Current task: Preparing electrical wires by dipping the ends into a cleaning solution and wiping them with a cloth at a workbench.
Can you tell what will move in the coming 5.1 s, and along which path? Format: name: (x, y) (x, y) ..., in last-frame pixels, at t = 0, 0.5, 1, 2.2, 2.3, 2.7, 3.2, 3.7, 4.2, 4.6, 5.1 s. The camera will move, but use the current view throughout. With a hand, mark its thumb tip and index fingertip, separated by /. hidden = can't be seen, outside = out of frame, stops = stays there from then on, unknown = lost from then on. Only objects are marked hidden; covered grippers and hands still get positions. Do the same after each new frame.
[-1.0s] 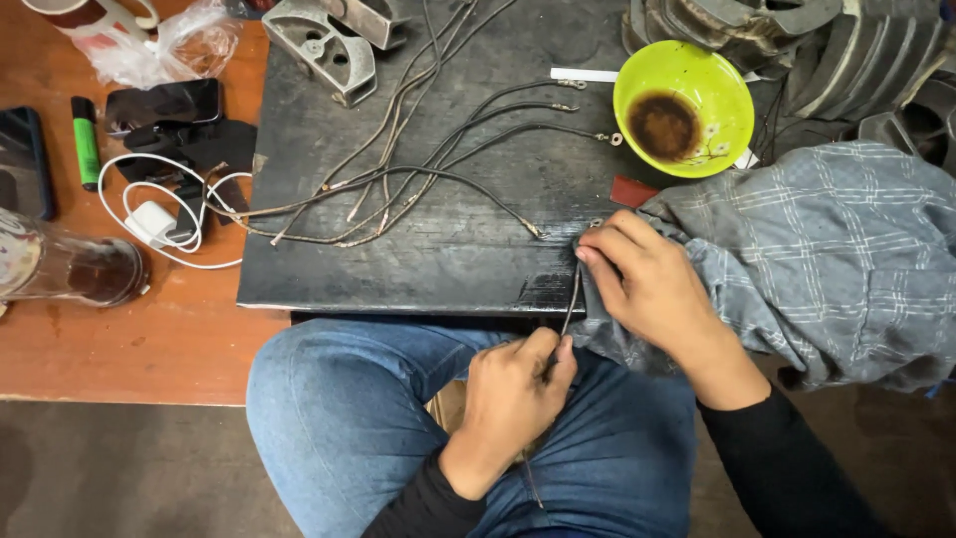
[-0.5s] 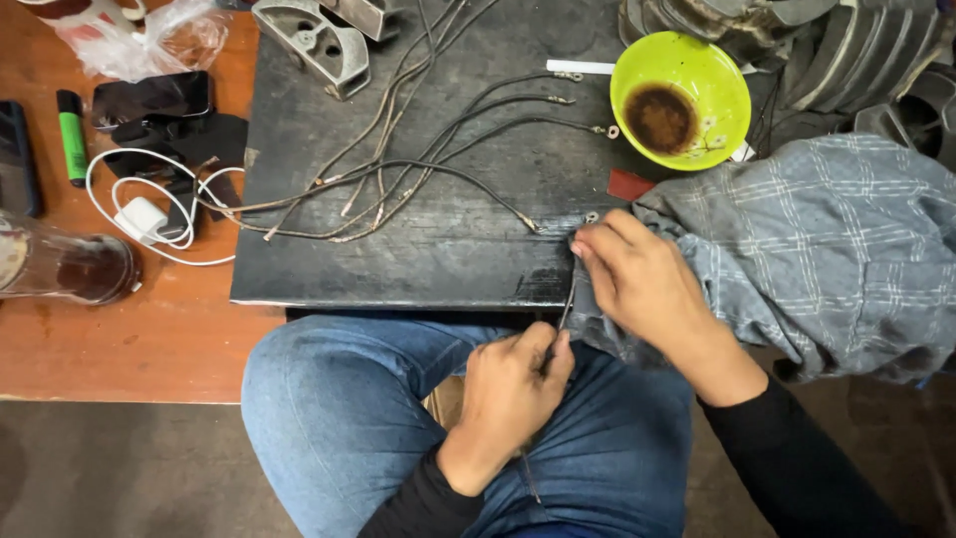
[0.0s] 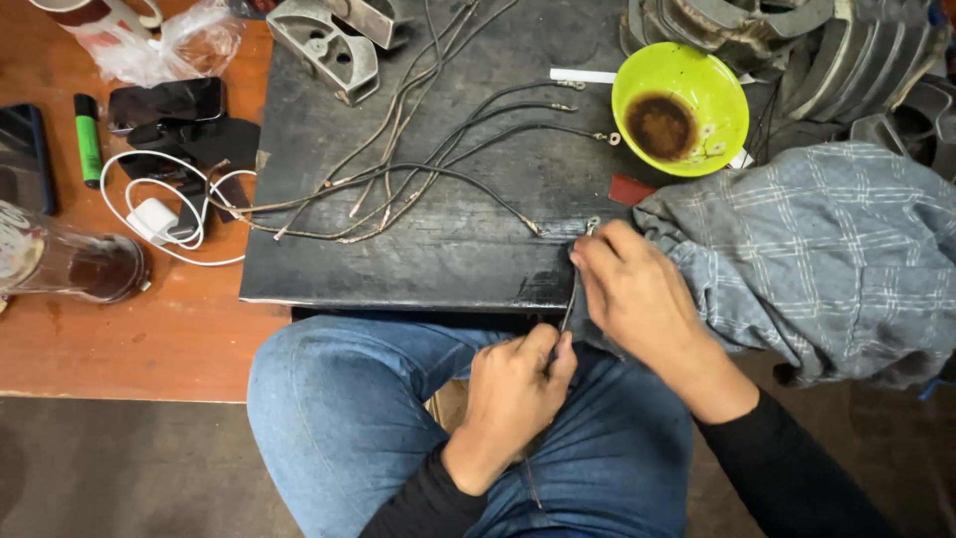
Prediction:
right hand: (579, 258)/(580, 251) (576, 260)/(580, 257) (574, 281)/(577, 275) (579, 269)/(584, 266) (576, 295)/(574, 287) (579, 272)/(583, 272) (580, 285)/(577, 281) (722, 253)/(717, 250) (578, 237)/(576, 234) (575, 265)/(573, 260) (584, 253)/(584, 251)

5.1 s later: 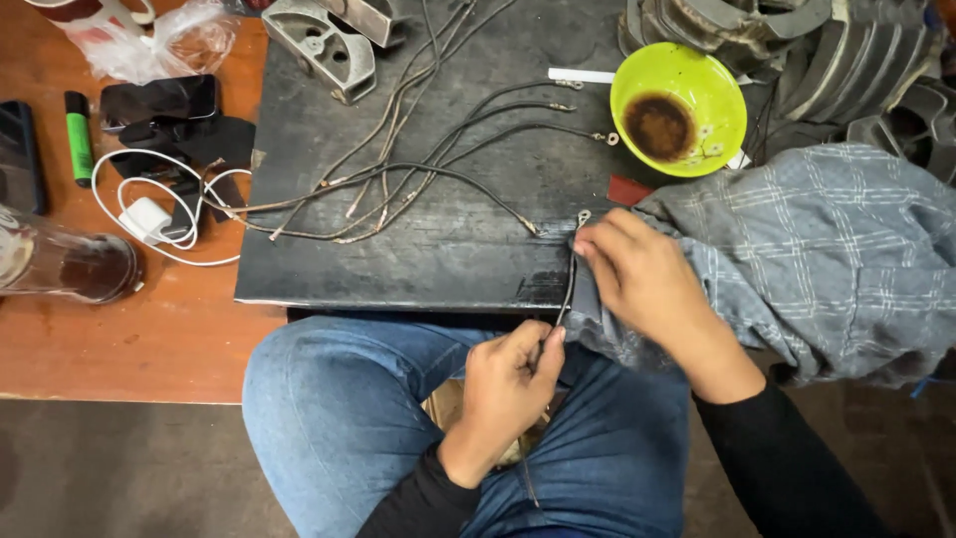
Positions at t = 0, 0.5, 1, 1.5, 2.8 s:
black wire with ring terminal: (560, 318) (563, 319) (561, 319) (562, 318) (572, 294)
left hand: (559, 336)/(547, 359) (562, 336)/(550, 359) (560, 336)/(547, 360) (561, 336)/(547, 362) (573, 309)/(556, 322)
right hand: (583, 255)/(583, 253) (578, 256)/(574, 250) (580, 257)/(577, 257) (584, 265)/(577, 265) (911, 225)/(903, 225)

